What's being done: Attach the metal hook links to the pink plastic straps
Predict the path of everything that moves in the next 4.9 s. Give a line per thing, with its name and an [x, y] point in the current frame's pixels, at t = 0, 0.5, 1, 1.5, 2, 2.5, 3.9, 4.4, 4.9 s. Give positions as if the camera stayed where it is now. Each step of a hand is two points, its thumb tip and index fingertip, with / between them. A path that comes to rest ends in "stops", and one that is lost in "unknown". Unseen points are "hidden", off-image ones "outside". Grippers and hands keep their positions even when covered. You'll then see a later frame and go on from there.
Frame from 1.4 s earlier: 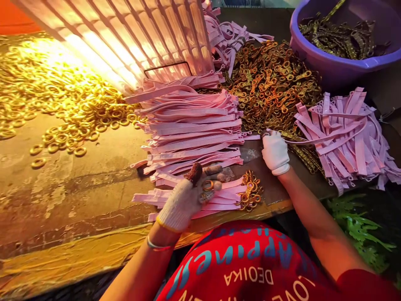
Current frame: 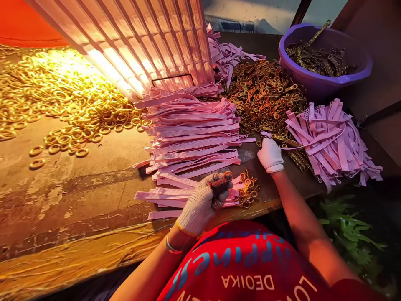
handful of gold rings: [217, 201] [224, 197] [223, 198] hidden hidden hidden [214, 184] [217, 187] [221, 191]
pink plastic strap: hidden hidden hidden [197, 171] [197, 176] [192, 178] [184, 177] hidden hidden
metal hook link: hidden [240, 171] [238, 188] [254, 165] [237, 170] [237, 173] hidden hidden hidden
metal hook link: hidden hidden hidden hidden hidden hidden [252, 115] [243, 160] [240, 170]
left hand: [230, 181]/[231, 177] [236, 177]/[231, 183] [235, 190]/[229, 200] [233, 168]/[238, 157] [233, 167]/[231, 176] [234, 178]/[233, 183] [225, 167]/[226, 164] [232, 169]/[235, 164] [236, 176]/[233, 173]

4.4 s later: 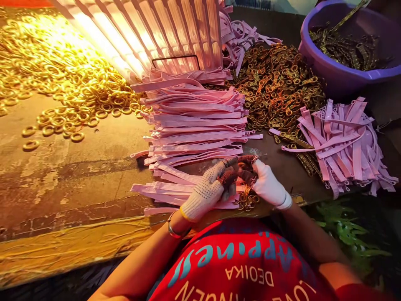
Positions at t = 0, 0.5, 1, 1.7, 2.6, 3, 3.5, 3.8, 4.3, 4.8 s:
handful of gold rings: [219, 188] [223, 192] [227, 197] hidden [217, 185] hidden hidden hidden hidden hidden
pink plastic strap: hidden hidden [199, 162] [198, 159] [187, 173] [190, 170] [190, 171] [194, 170] [203, 173] hidden
metal hook link: [249, 161] [246, 171] [238, 180] [255, 165] [234, 167] [236, 168] [237, 169] [237, 168] hidden hidden
left hand: [237, 170]/[240, 163] [240, 178]/[237, 174] [238, 178]/[233, 170] [235, 169]/[240, 165] [230, 166]/[229, 171] [235, 174]/[233, 181] [232, 175]/[232, 180] [227, 175]/[232, 175] [210, 172]/[212, 173] [215, 165]/[213, 151]
right hand: [239, 173]/[238, 165] [236, 182]/[238, 172] [241, 191]/[241, 187] [256, 177]/[248, 167] [242, 177]/[240, 177] [245, 171]/[244, 176] [245, 179]/[242, 176] [239, 180]/[238, 177] [277, 112]/[275, 112] [272, 109]/[272, 110]

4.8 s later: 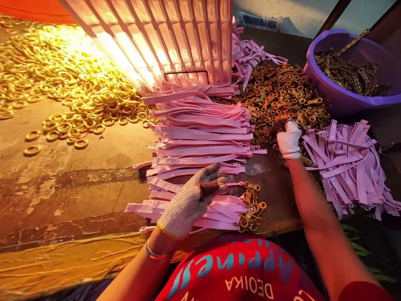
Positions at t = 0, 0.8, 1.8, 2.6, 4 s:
pink plastic strap: hidden [202, 176] [202, 170] [189, 188] hidden
metal hook link: [281, 122] [239, 195] [257, 178] [232, 190] hidden
left hand: [221, 183]/[219, 167] [237, 202]/[234, 184] [241, 177]/[244, 176] [229, 202]/[227, 206] [235, 192]/[229, 173]
right hand: [278, 125]/[277, 126] [237, 209]/[232, 192] [258, 193]/[250, 182] [238, 199]/[235, 198] [278, 140]/[276, 140]

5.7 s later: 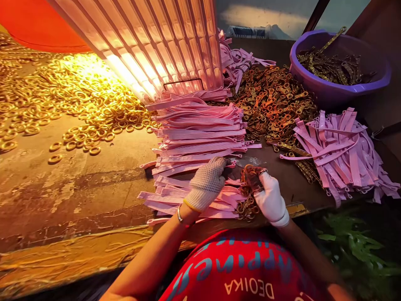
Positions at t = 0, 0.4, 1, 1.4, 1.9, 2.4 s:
pink plastic strap: [191, 167] [193, 175] [190, 179] [188, 178] [193, 179] hidden
metal hook link: [252, 170] [241, 176] [233, 183] [235, 182] [237, 184] hidden
left hand: [226, 172]/[231, 168] [228, 174]/[228, 179] [226, 188]/[229, 193] [229, 188]/[231, 195] [227, 194]/[231, 197] [205, 178]/[214, 168]
right hand: [251, 183]/[245, 176] [244, 189]/[235, 177] [238, 186]/[239, 190] [241, 193]/[235, 186] [238, 195]/[236, 194] [237, 183]/[235, 177]

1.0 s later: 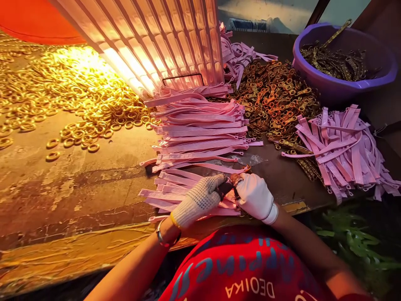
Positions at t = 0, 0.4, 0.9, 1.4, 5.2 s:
left hand: [227, 185]/[230, 190] [231, 185]/[232, 192] [228, 191]/[232, 194] [206, 175]/[215, 165] [185, 193]/[196, 182]
right hand: [240, 183]/[240, 186] [243, 190]/[236, 183] [239, 192]/[237, 191] [238, 180]/[236, 174] [270, 141]/[271, 133]

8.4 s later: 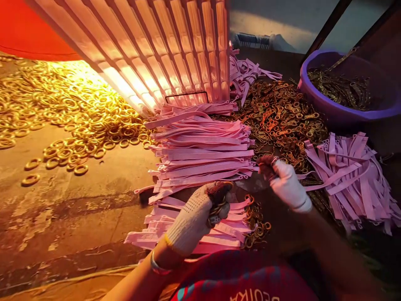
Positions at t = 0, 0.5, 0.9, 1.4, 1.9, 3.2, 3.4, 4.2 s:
handful of gold rings: [216, 214] [220, 221] [223, 228] [225, 226] hidden hidden hidden hidden
pink plastic strap: hidden hidden hidden [205, 182] [198, 181] [198, 191] [198, 185] [201, 189]
metal hook link: [271, 161] [240, 193] [244, 201] [243, 201] [256, 182] [237, 197] [237, 196] [240, 202]
left hand: [230, 185]/[227, 195] [234, 194]/[229, 207] [239, 201]/[236, 207] [238, 199]/[232, 209] [231, 171]/[237, 163] [232, 208]/[231, 210] [232, 205]/[229, 214] [234, 210]/[236, 214]
right hand: [263, 166]/[257, 160] [244, 201]/[234, 188] [247, 206]/[240, 200] [242, 213]/[241, 212] [258, 192]/[248, 185] [245, 201]/[244, 210] [245, 208]/[241, 207] [245, 207]/[240, 206]

